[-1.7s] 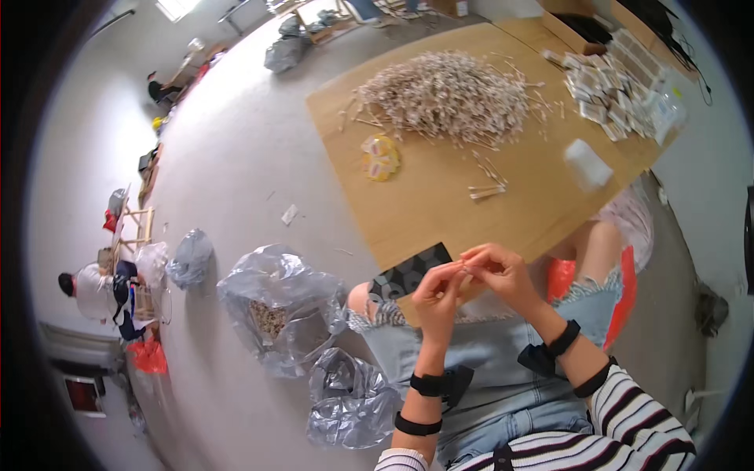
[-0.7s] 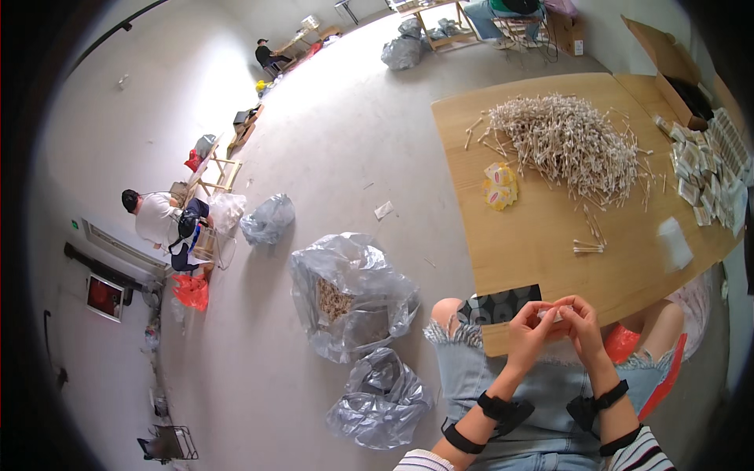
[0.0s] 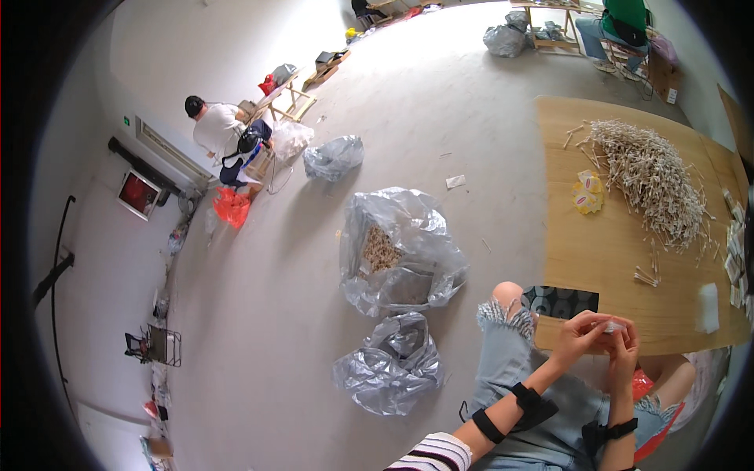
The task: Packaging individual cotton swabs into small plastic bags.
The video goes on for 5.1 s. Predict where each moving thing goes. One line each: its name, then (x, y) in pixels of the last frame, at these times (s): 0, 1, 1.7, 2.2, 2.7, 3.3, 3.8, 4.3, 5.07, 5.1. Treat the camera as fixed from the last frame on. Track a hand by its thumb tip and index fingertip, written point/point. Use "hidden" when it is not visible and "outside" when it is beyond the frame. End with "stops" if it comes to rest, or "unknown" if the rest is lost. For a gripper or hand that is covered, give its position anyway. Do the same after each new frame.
small plastic bag filled with cotton swabs: (611, 327) (618, 332) (603, 363) (590, 400) (608, 407) (609, 414) (739, 266) (747, 244) stops
left hand: (603, 326)/(608, 315) (611, 330)/(617, 321) (587, 364)/(590, 358) (572, 401)/(577, 394) (556, 398)/(564, 398) (567, 395)/(569, 388) (543, 373)/(552, 356) (556, 382)/(565, 366) (587, 373)/(599, 361) (586, 371)/(598, 359)
right hand: (617, 328)/(613, 321) (626, 329)/(624, 326) (610, 361)/(610, 356) (578, 401)/(585, 398) (591, 400)/(599, 399) (585, 404)/(584, 400) (724, 311)/(724, 308) (683, 313)/(693, 307) (703, 307)/(701, 309) (702, 305)/(700, 307)

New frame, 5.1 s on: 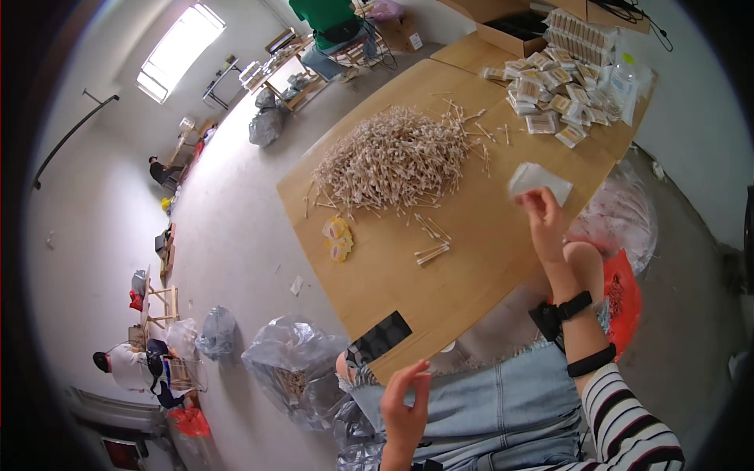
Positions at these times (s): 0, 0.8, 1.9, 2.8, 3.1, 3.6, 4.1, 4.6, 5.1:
empty clear plastic bag: (522, 194) (404, 350) (410, 366) (327, 390) (343, 370) (358, 354) (366, 348) (353, 352) hidden
small bunch of cotton swabs: (432, 252) (432, 252) (432, 252) (432, 252) (432, 252) (432, 252) (432, 252) (429, 238) (427, 226)
left hand: (428, 379)/(426, 365) (394, 362)/(397, 361) (426, 374)/(414, 375) (334, 389)/(318, 390) (342, 371)/(332, 373) (362, 364)/(346, 346) (376, 360)/(356, 325) (405, 350)/(365, 331) (396, 247)/(388, 223)
right hand: (527, 197)/(527, 200) (427, 325)/(427, 314) (426, 355)/(420, 352) (511, 419)/(494, 433) (426, 323)/(414, 330) (442, 301)/(431, 305) (438, 305)/(430, 303) (424, 281)/(415, 270) (423, 240)/(419, 229)

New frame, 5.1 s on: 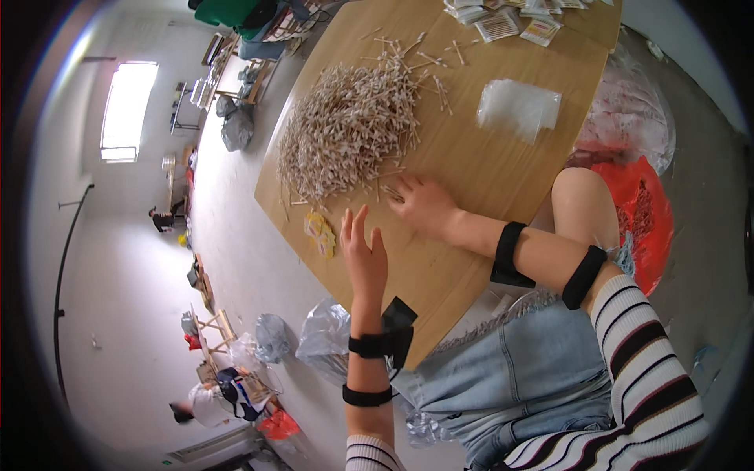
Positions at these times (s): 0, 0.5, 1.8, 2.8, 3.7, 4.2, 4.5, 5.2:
small bunch of cotton swabs: (398, 194) (397, 213) (420, 279) (423, 264) (423, 252) (428, 249) (428, 249) (428, 262)
left hand: (373, 228)/(355, 207) (393, 195)/(377, 180) (425, 293)/(392, 275) (415, 287)/(412, 278) (424, 268)/(415, 249) (460, 258)/(414, 247) (462, 258)/(411, 249) (471, 282)/(421, 262)
right hand: (402, 208)/(393, 197) (416, 237)/(412, 231) (432, 253)/(417, 249) (434, 246)/(437, 247) (440, 258)/(428, 253) (449, 236)/(439, 233) (456, 227)/(450, 232) (425, 231)/(421, 233)

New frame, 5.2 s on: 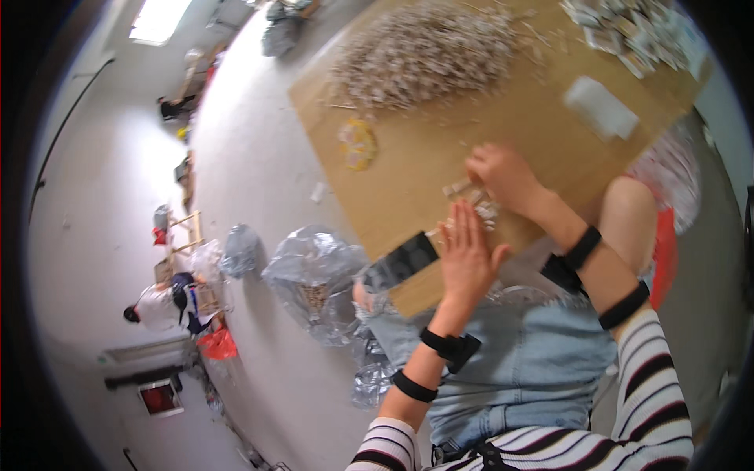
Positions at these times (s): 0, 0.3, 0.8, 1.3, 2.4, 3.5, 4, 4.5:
small bunch of cotton swabs: (474, 208) (480, 216) (465, 186) (474, 196) (470, 180) (468, 208) (469, 213) (464, 216)
left hand: (504, 246)/(468, 205) (525, 236)/(473, 204) (506, 202)/(456, 173) (517, 213)/(463, 185) (505, 207)/(456, 173) (498, 236)/(452, 202) (437, 224)/(436, 218) (435, 222)/(433, 222)
right hand: (482, 177)/(478, 177) (496, 192)/(493, 191) (505, 178)/(499, 175) (511, 186)/(504, 177) (507, 187)/(499, 179) (494, 199)/(474, 184) (496, 199)/(475, 187) (470, 214)/(459, 184)

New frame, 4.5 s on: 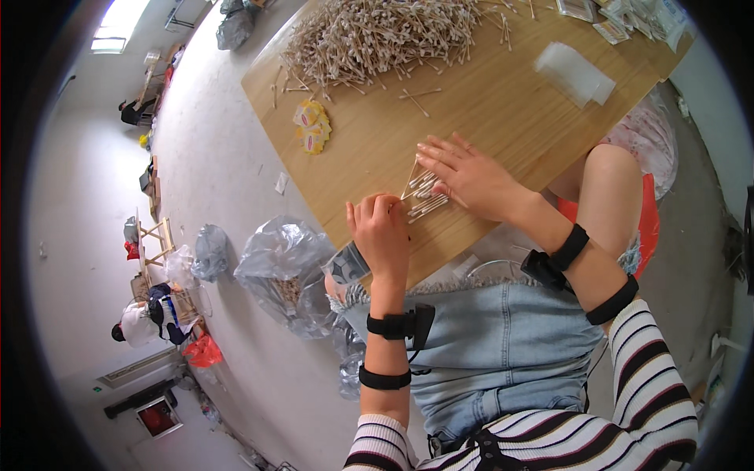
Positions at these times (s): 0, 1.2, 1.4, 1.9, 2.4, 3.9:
single wooden cotton swab: (410, 177) (394, 160) stops
left hand: (396, 202)/(395, 202) (406, 189)/(416, 169) (403, 196)/(413, 171) (424, 287)/(432, 270) (463, 229)/(422, 197) (465, 203)/(402, 180)
right hand: (433, 190)/(420, 159) (457, 171)/(433, 144) (457, 171)/(433, 144) (462, 171)/(435, 148) (454, 174)/(439, 169) (452, 150)/(445, 136)

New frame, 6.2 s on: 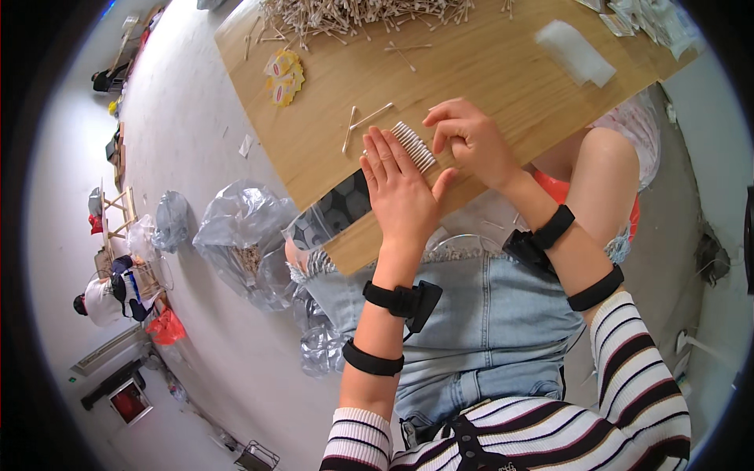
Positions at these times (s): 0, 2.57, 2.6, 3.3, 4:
small bunch of cotton swabs: (406, 148) (415, 153) stops
right hand: (453, 137)/(442, 146) (438, 133)/(434, 135) (437, 134)/(433, 134) (436, 130)/(429, 134) (433, 128)/(427, 130)

